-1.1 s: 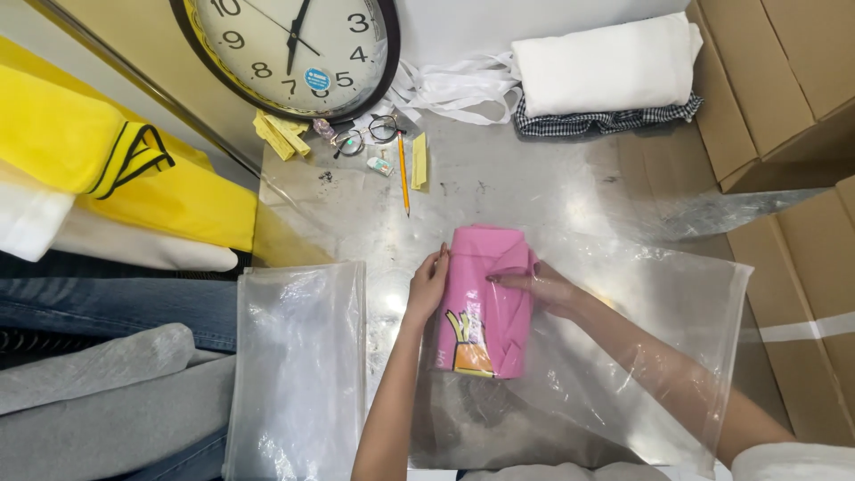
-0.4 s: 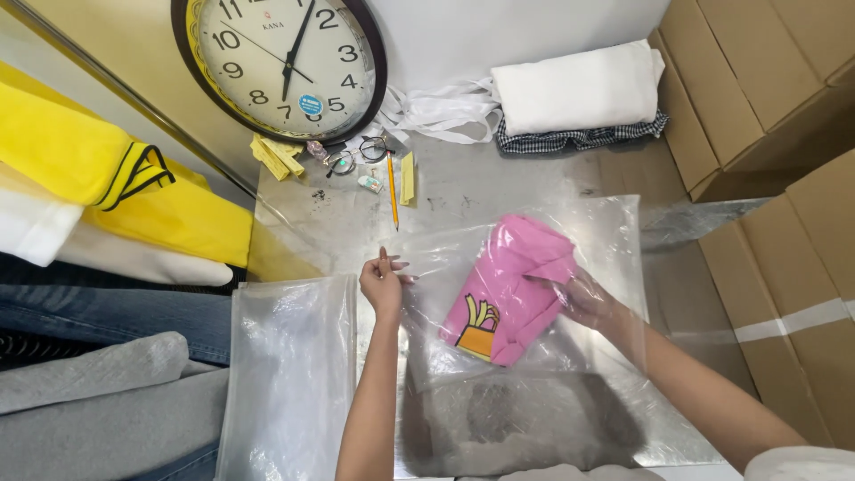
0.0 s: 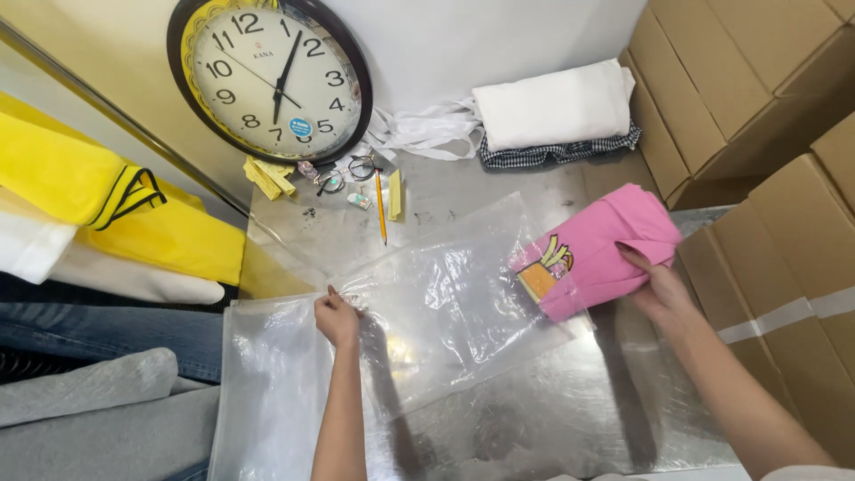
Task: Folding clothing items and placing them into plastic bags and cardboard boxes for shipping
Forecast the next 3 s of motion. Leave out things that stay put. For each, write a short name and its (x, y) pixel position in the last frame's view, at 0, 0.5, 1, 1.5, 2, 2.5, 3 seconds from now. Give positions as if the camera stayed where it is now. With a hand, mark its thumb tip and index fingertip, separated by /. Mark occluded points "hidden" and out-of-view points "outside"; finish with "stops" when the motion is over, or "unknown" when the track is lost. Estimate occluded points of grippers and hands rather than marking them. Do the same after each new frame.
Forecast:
folded pink shirt with fries print: (598, 254) (625, 110) (568, 94) (567, 99) stops
clear plastic bag: (454, 305) (524, 298) (546, 297) (553, 300) (555, 284) (558, 289) (553, 284)
left hand: (337, 296)/(340, 298) (416, 263)/(393, 252) (442, 251)/(441, 251) (439, 254)/(435, 260) (462, 312)/(458, 330) (467, 325)/(441, 308) (494, 330)/(479, 299)
right hand: (623, 249)/(633, 232) (649, 115)/(655, 108) (590, 94)/(589, 98) (594, 128)/(621, 132) (523, 316)/(510, 290) (497, 333)/(498, 300) (559, 313)/(556, 280)

